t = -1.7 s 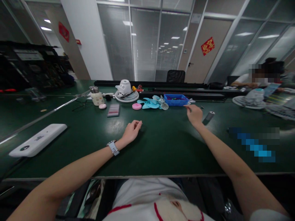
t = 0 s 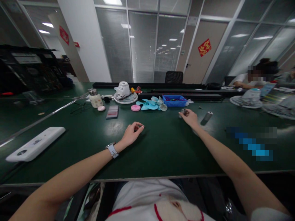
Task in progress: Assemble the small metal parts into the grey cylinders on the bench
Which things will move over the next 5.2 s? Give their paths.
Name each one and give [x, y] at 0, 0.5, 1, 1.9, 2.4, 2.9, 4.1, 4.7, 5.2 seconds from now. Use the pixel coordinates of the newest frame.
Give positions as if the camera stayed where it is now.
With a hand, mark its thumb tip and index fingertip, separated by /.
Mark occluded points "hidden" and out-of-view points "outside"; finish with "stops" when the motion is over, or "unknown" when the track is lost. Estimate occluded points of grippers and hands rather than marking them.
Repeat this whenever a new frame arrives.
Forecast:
short grey metal cylinder: [186, 114] [151, 134] [151, 134] [191, 111] [189, 114] [189, 114] [189, 114] [190, 111] [184, 113]
tiny metal part: hidden [151, 132] [152, 128] [145, 134] [145, 134] [149, 132] [188, 107] hidden hidden
left hand: [143, 127]/[142, 126] [149, 132]/[150, 126] [150, 129]/[150, 128] [142, 126]/[142, 127] [140, 125]/[140, 126] [140, 125]/[140, 126] [141, 126]/[141, 127] [142, 127]/[142, 127] [144, 128]/[143, 126]
right hand: [179, 113]/[183, 110] [148, 141]/[148, 127] [149, 141]/[149, 127] [185, 113]/[191, 107] [169, 118]/[170, 109] [157, 130]/[150, 130] [190, 109]/[188, 107] [187, 113]/[189, 107] [178, 114]/[183, 106]

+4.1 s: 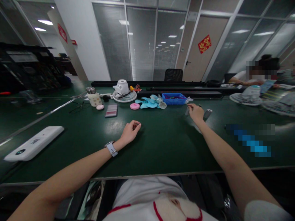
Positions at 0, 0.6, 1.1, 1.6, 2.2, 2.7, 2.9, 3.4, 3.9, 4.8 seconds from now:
short grey metal cylinder: [188, 111] [189, 109] [183, 110] [151, 132] [151, 131] [186, 110] [191, 110] [190, 112] stops
tiny metal part: [187, 105] hidden hidden [151, 130] [144, 129] [143, 133] [143, 133] [143, 133] [157, 118] [190, 106]
left hand: [140, 125]/[140, 125] [141, 125]/[141, 125] [143, 126]/[142, 125] [149, 131]/[151, 128] [144, 130]/[145, 130] [143, 126]/[143, 125] [140, 124]/[143, 126] [136, 125]/[139, 128] stops
right hand: [189, 107]/[188, 105] [186, 111]/[189, 105] [178, 112]/[182, 104] [149, 139]/[147, 122] [149, 138]/[148, 122] [181, 112]/[186, 104] [187, 112]/[193, 105] [150, 135]/[143, 130] [162, 121]/[157, 119] [193, 108]/[190, 105]

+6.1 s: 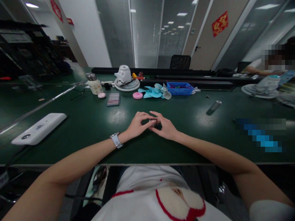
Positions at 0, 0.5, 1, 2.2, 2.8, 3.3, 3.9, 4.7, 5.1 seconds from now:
short grey metal cylinder: [154, 123] [154, 122] [192, 100] [194, 103] stops
tiny metal part: [154, 122] [149, 120] [149, 114] [165, 105] [193, 96] [195, 95] [193, 96] [196, 93] [195, 96]
left hand: [154, 122]/[155, 119] [148, 120]/[149, 119] [147, 117]/[149, 115] [141, 112]/[139, 110] [142, 112]/[140, 111] stops
right hand: [150, 129]/[149, 113] [151, 129]/[151, 112] [186, 101]/[193, 94] [172, 108]/[164, 106] [197, 99]/[193, 96] [199, 98]/[194, 95] [196, 99]/[192, 96] [197, 96]/[196, 94] [195, 98]/[195, 96]

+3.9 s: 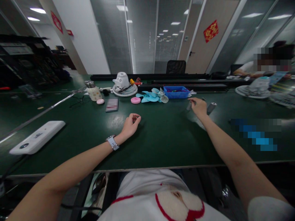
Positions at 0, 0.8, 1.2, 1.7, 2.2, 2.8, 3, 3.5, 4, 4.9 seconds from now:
short grey metal cylinder: [189, 106] [189, 106] [189, 106] [192, 103] [162, 113] [149, 127] [151, 126] [191, 103] stops
tiny metal part: [189, 99] [191, 97] [190, 99] hidden hidden [146, 118] [146, 126] [145, 128] [145, 128] [195, 100]
left hand: [140, 117]/[139, 117] [140, 118]/[139, 117] [140, 118]/[139, 117] [140, 118]/[139, 117] [147, 121]/[146, 118] [146, 119]/[146, 119] [146, 126]/[146, 126] [144, 122]/[144, 121] [135, 119]/[139, 120] [136, 120]/[140, 121]
right hand: [192, 102]/[188, 99] [192, 99]/[191, 97] [191, 101]/[191, 99] [187, 104]/[192, 99] [159, 117]/[160, 107] [147, 134]/[146, 117] [149, 132]/[148, 116] [185, 104]/[193, 97] [155, 122]/[151, 116] [197, 101]/[197, 101]

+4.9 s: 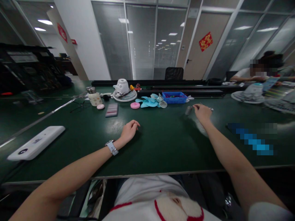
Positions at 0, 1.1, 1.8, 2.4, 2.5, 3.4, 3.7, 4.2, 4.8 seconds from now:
short grey metal cylinder: [189, 110] [189, 110] [189, 109] [181, 110] [162, 118] [150, 131] [165, 116] [190, 109] [188, 110]
tiny metal part: [193, 106] [191, 106] hidden hidden hidden [145, 125] [146, 133] [145, 132] [143, 133]
left hand: [136, 125]/[139, 126] [136, 125]/[140, 127] [137, 125]/[140, 127] [141, 125]/[142, 124] [145, 126]/[145, 122] [144, 126]/[146, 125] [145, 133]/[146, 132] [140, 122]/[140, 122] [138, 121]/[138, 122]
right hand: [195, 106]/[195, 106] [192, 105]/[192, 106] [186, 110]/[191, 106] [175, 112]/[180, 108] [160, 122]/[163, 115] [147, 138]/[147, 121] [161, 120]/[166, 107] [185, 109]/[193, 101] [147, 135]/[141, 134]

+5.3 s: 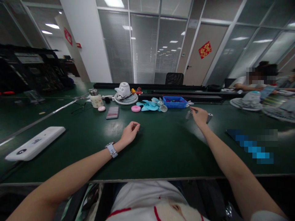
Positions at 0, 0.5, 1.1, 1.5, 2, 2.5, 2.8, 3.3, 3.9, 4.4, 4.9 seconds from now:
short grey metal cylinder: [188, 115] [188, 115] [190, 114] [183, 113] [151, 134] [150, 134] [161, 125] [190, 113] stops
tiny metal part: [190, 107] [190, 110] [178, 116] [168, 122] [152, 132] [148, 125] [146, 136] [144, 135] [161, 121] [173, 111] [190, 110]
left hand: [139, 125]/[139, 126] [140, 126]/[139, 126] [140, 126]/[140, 126] [143, 127]/[142, 126] [153, 134]/[154, 131] [147, 127]/[147, 127] [145, 134]/[145, 133] [140, 125]/[140, 126] stops
right hand: [192, 108]/[190, 107] [191, 110]/[190, 110] [186, 114]/[190, 111] [176, 114]/[181, 111] [148, 140]/[149, 124] [147, 141]/[148, 124] [157, 128]/[160, 114] [186, 113]/[192, 108] [144, 141]/[141, 134] [174, 114]/[172, 113] [191, 110]/[191, 110]

